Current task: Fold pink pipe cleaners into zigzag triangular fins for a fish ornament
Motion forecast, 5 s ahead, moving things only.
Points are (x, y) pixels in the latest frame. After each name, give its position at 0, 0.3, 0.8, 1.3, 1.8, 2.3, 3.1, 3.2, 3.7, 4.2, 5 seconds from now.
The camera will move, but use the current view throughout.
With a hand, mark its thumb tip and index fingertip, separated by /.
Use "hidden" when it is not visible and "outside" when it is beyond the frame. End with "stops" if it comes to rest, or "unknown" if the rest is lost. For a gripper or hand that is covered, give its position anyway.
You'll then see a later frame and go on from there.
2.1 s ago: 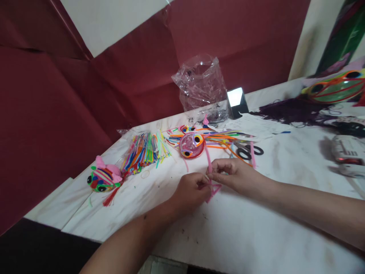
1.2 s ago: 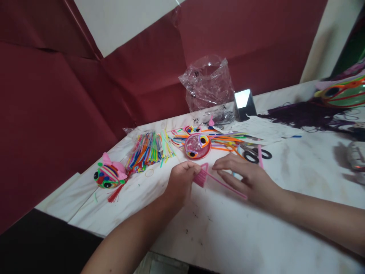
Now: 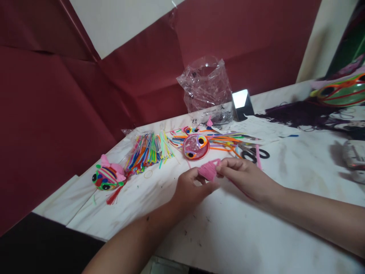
pink pipe cleaner fin: (208, 171) (210, 166) (209, 171) (207, 179) (206, 180) (206, 182) (208, 180) (208, 180) (209, 181) (214, 190) (208, 177)
left hand: (217, 182)/(213, 179) (198, 167)/(200, 172) (200, 166)/(200, 166) (208, 173)/(208, 179) (209, 175)/(207, 181) (210, 178)/(207, 181) (214, 180)/(204, 170) (214, 180)/(206, 175) (210, 176)/(209, 177) (214, 186)/(212, 189) (214, 178)/(209, 179)
right hand: (215, 168)/(220, 177) (217, 165)/(222, 173) (215, 169)/(218, 178) (211, 176)/(210, 182) (212, 179)/(210, 183) (216, 173)/(215, 170) (216, 183)/(212, 191) (214, 183)/(213, 191) (211, 175)/(217, 186) (213, 175)/(211, 177) (211, 176)/(216, 182)

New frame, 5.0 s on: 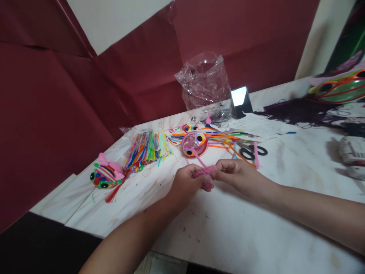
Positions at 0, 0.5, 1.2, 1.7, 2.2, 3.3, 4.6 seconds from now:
pink pipe cleaner fin: (206, 174) (205, 174) (214, 190) (207, 175) (208, 175) (205, 177) (210, 169)
left hand: (212, 175)/(207, 177) (211, 175)/(209, 178) (216, 187)/(215, 194) (212, 176)/(209, 174) (211, 174)/(208, 174) (206, 169)/(205, 173) (206, 172)/(204, 176)
right hand: (209, 173)/(215, 179) (209, 176)/(212, 183) (209, 176)/(211, 180) (212, 171)/(212, 173) (211, 176)/(214, 177) (210, 167)/(212, 181) (210, 165)/(217, 175)

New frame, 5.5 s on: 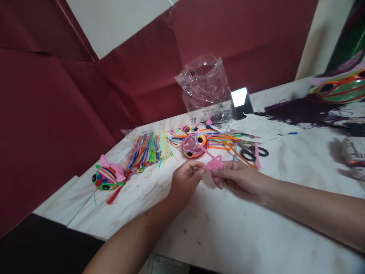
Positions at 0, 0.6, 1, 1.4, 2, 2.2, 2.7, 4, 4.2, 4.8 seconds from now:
pink pipe cleaner fin: (214, 165) (215, 169) (217, 170) (215, 168) (209, 182) (215, 191) (216, 193) (203, 180) (206, 181) (209, 186)
left hand: (203, 170)/(203, 166) (206, 175)/(210, 171) (207, 176)/(210, 172) (206, 171)/(205, 170) (210, 176)/(208, 178) (216, 187)/(212, 188) (218, 186)/(214, 192) (204, 172)/(203, 178) (207, 173)/(207, 179) (211, 177)/(207, 182)
right hand: (211, 172)/(216, 179) (213, 177)/(215, 183) (212, 178)/(214, 183) (211, 177)/(214, 184) (210, 171)/(214, 184) (210, 173)/(210, 178) (209, 178)/(212, 179) (208, 172)/(210, 181) (208, 177)/(211, 181) (213, 182)/(215, 183)

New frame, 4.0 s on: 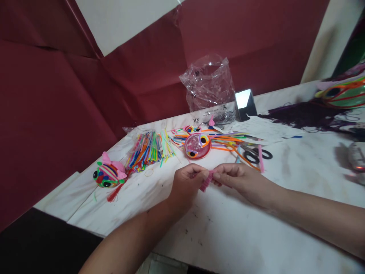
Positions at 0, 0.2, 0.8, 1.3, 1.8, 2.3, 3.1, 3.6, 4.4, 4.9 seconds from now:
pink pipe cleaner fin: (206, 180) (209, 181) (212, 187) (210, 182) (209, 184) (208, 176) (211, 181) (211, 177) (220, 193) (209, 184)
left hand: (208, 172)/(207, 178) (210, 174)/(210, 179) (214, 177)/(210, 183) (210, 173)/(208, 178) (212, 176)/(209, 178) (208, 171)/(206, 173) (212, 179)/(210, 166) (215, 176)/(209, 165) (223, 188)/(219, 197) (212, 175)/(212, 180)
right hand: (212, 172)/(213, 181) (212, 177)/(214, 181) (216, 183)/(218, 184) (213, 178)/(215, 181) (213, 176)/(215, 181) (217, 171)/(217, 177) (216, 181)/(213, 188) (216, 175)/(215, 182) (216, 176)/(215, 181) (220, 182)/(218, 188)

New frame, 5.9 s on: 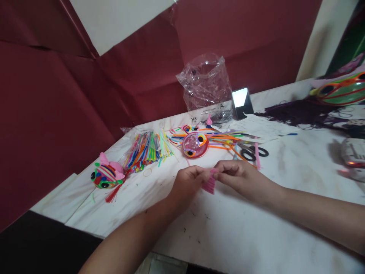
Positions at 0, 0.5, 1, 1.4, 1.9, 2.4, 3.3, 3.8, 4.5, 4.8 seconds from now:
pink pipe cleaner fin: (209, 183) (204, 183) (208, 186) (209, 175) (210, 181) (210, 184) (209, 184) (212, 188) (207, 178) (208, 182)
left hand: (209, 172)/(208, 179) (205, 173)/(204, 176) (209, 176)/(210, 179) (207, 176)/(210, 179) (210, 177)/(207, 175) (210, 177)/(208, 177) (209, 173)/(207, 176) (211, 174)/(207, 180) (206, 168)/(204, 173) (207, 170)/(206, 174)
right hand: (212, 176)/(218, 184) (211, 178)/(209, 182) (211, 175)/(215, 177) (214, 177)/(211, 181) (216, 177)/(214, 182) (212, 179)/(214, 185) (207, 179)/(215, 185) (208, 178)/(216, 187) (208, 180)/(216, 186) (208, 183)/(214, 190)

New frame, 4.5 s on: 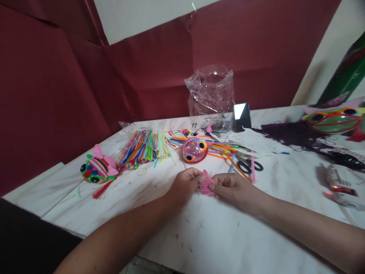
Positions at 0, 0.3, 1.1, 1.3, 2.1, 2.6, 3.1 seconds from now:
pink pipe cleaner fin: (206, 184) (206, 189) (205, 176) (205, 176) (212, 176) stops
left hand: (206, 174)/(203, 179) (208, 176)/(205, 180) (203, 175)/(200, 180) (202, 172)/(201, 180) (213, 185)/(208, 184) (212, 183)/(207, 183) (208, 179)/(203, 182)
right hand: (207, 187)/(214, 194) (207, 190)/(212, 198) (212, 172)/(214, 186) (210, 178)/(216, 189) (212, 181)/(215, 189) (211, 181)/(211, 187) (211, 175)/(212, 182)

